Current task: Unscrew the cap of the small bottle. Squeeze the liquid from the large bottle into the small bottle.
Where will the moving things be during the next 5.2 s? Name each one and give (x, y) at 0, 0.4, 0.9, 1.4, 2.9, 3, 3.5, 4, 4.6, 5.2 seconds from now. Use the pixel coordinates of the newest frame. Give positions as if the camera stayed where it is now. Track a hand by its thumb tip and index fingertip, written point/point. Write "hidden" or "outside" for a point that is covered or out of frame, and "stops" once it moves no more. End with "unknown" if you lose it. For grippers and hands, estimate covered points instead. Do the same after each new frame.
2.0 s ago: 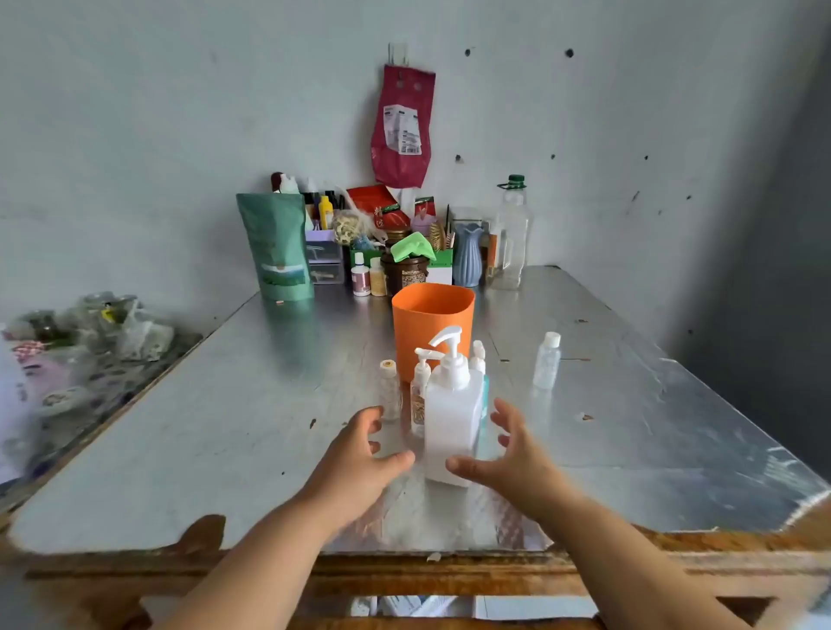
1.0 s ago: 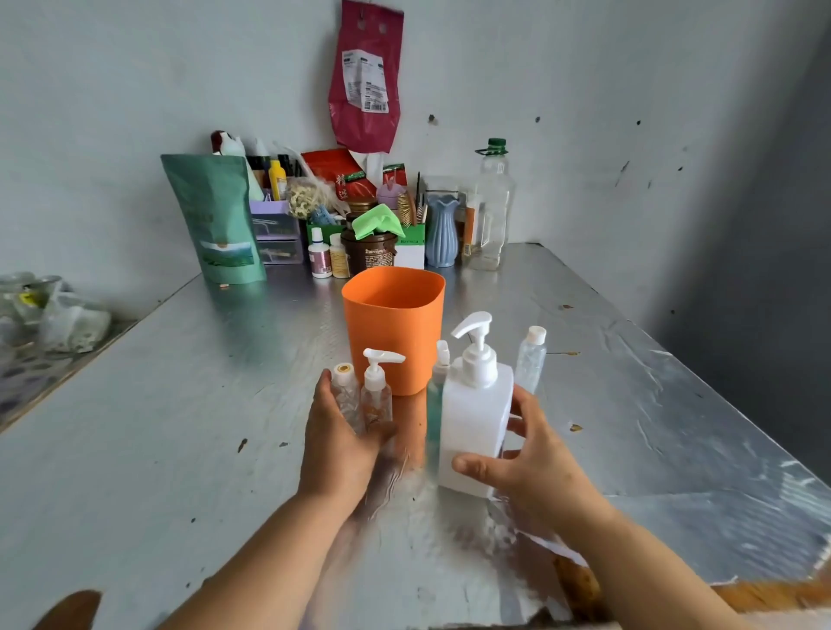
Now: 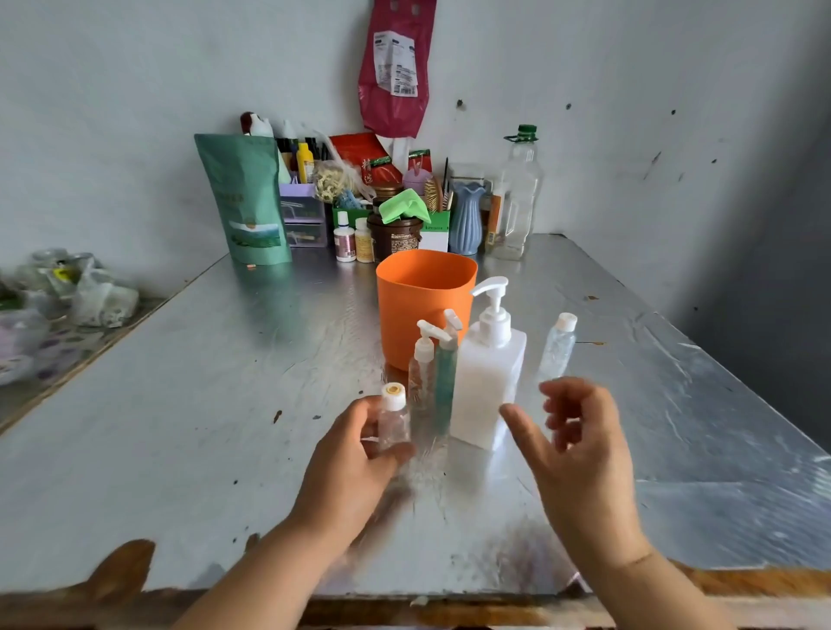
large white pump bottle: (487, 381) (487, 381) (487, 381) (487, 381) (486, 390) (481, 406) (472, 422) stops
small clear bottle: (393, 429) (408, 459) (405, 455) (400, 457) (394, 431) (392, 425) (415, 363) (431, 352) stops
small white screw cap: (393, 395) (416, 423) (414, 420) (414, 416) hidden hidden (541, 440) stops
left hand: (417, 445)/(398, 402) (423, 460)/(425, 415) (423, 459)/(427, 411) (423, 455)/(423, 410) (418, 447)/(400, 411) (417, 441)/(398, 408) (437, 382)/(420, 341) (442, 368)/(433, 320) stops
right hand: (502, 415)/(532, 386) (394, 411)/(410, 401) (393, 408)/(397, 377) (398, 414)/(384, 370) (468, 394)/(519, 318) (459, 412)/(506, 329) (464, 247)/(456, 287) (473, 294)/(464, 304) (464, 287)/(461, 312) (467, 294)/(461, 300)

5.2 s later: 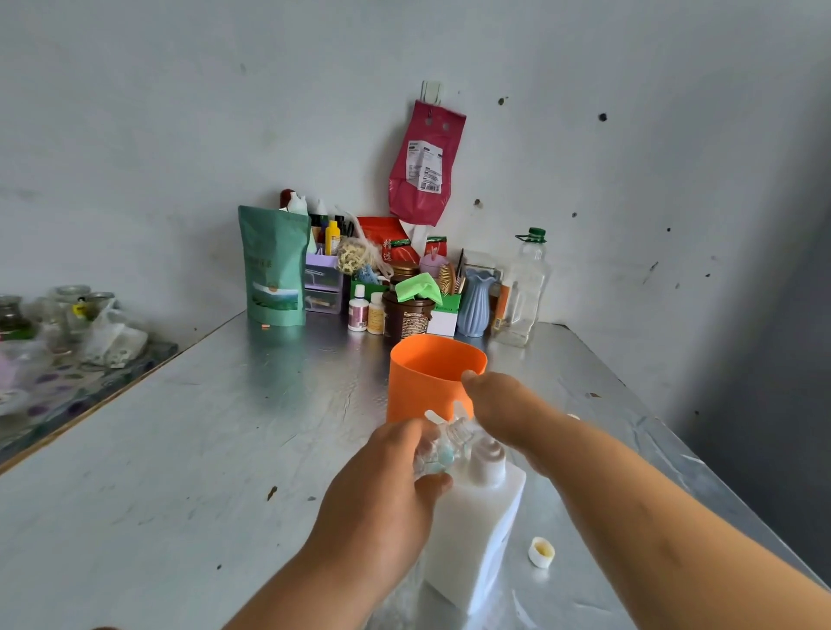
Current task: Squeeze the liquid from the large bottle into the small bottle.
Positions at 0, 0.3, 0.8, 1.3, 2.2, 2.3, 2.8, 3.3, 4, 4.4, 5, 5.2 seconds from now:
left hand: (451, 464)/(446, 422) (446, 473)/(444, 430) (449, 466)/(444, 426) (446, 475)/(443, 436) (450, 478)/(445, 435) (449, 471)/(443, 430) (447, 471)/(442, 430) (446, 473)/(439, 428) (440, 481)/(435, 446) (447, 473)/(437, 446) (445, 479)/(436, 448) (447, 471)/(437, 443)

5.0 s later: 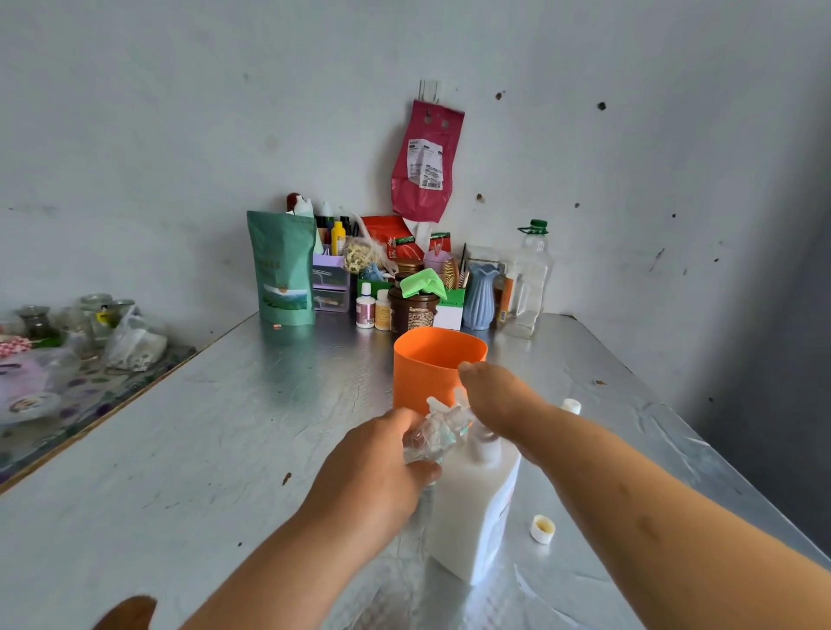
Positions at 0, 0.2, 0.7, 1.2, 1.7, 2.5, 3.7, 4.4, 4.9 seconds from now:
right hand: (481, 382)/(465, 390) (471, 363)/(470, 377) (472, 393)/(464, 397) (480, 370)/(463, 377) (476, 392)/(464, 399) (471, 385)/(461, 383) (475, 375)/(466, 391) (468, 390)/(463, 398) (476, 375)/(462, 386)

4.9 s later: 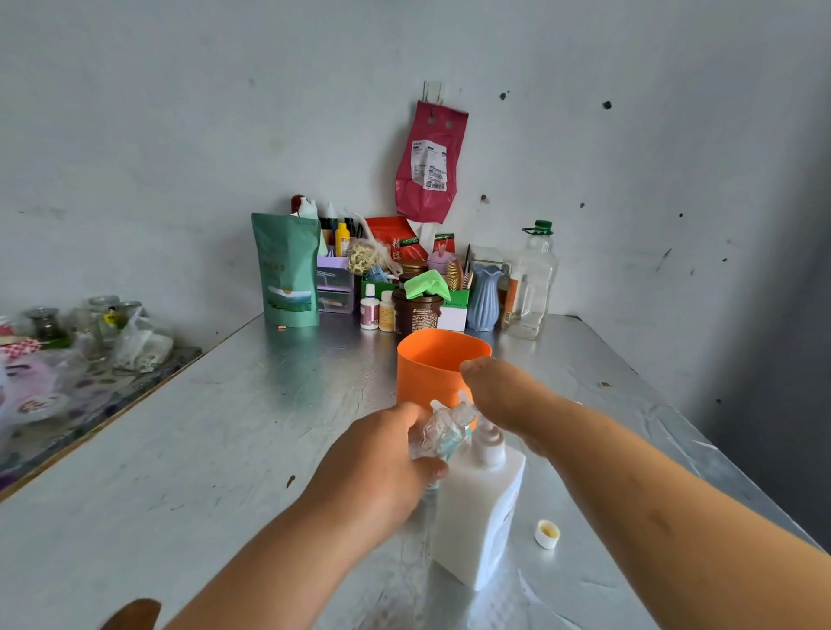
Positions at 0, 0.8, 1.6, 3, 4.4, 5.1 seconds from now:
left hand: (451, 459)/(440, 430) (453, 460)/(440, 433) (454, 467)/(443, 436) (456, 462)/(445, 432) (452, 466)/(443, 438) (435, 471)/(434, 445)

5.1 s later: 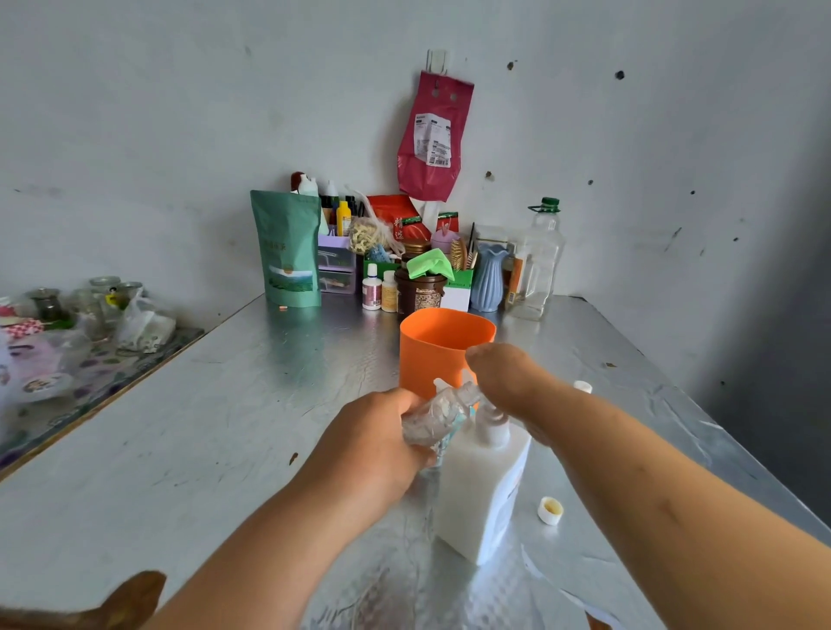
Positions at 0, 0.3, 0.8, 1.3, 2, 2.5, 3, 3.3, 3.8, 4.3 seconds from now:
left hand: (439, 448)/(437, 422) (442, 455)/(441, 418) (415, 429)/(412, 404) (407, 420)/(428, 417) (411, 418)/(434, 424) (412, 427)/(434, 430) (409, 414)/(430, 423) (409, 418)/(430, 429) (410, 415)/(431, 427) (411, 423)/(429, 433)
right hand: (480, 364)/(481, 375) (481, 368)/(480, 378) (488, 359)/(492, 373) (480, 367)/(472, 372) (483, 363)/(479, 373) (485, 373)/(478, 382) (478, 365)/(478, 378) (487, 375)/(484, 379) (484, 358)/(476, 372) (483, 381)/(480, 388)

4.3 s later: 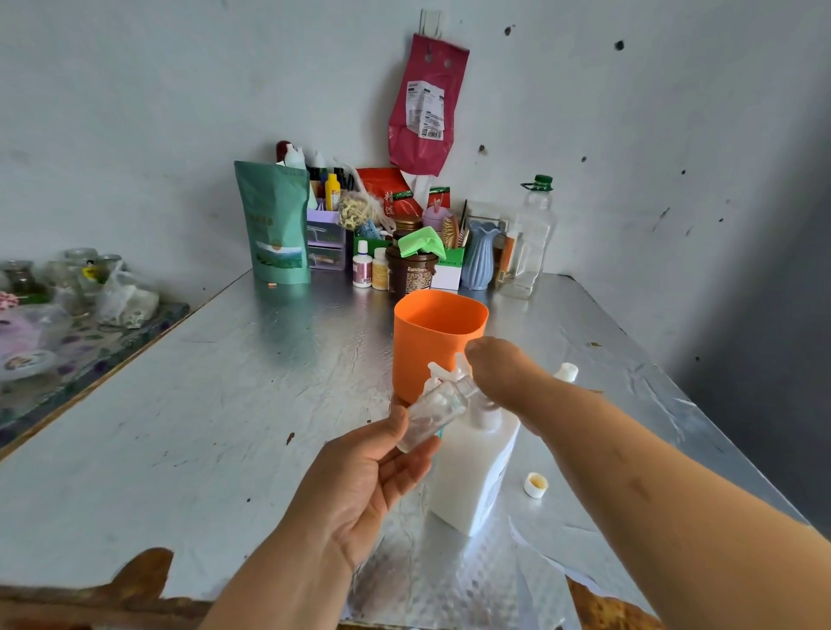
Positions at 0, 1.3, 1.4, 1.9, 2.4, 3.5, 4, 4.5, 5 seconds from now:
right hand: (476, 365)/(472, 371) (483, 346)/(479, 361) (478, 349)/(479, 358) (478, 362)/(477, 372) (477, 349)/(473, 357) (474, 352)/(467, 366) (478, 342)/(472, 351) (477, 353)/(472, 364) (486, 342)/(477, 352)

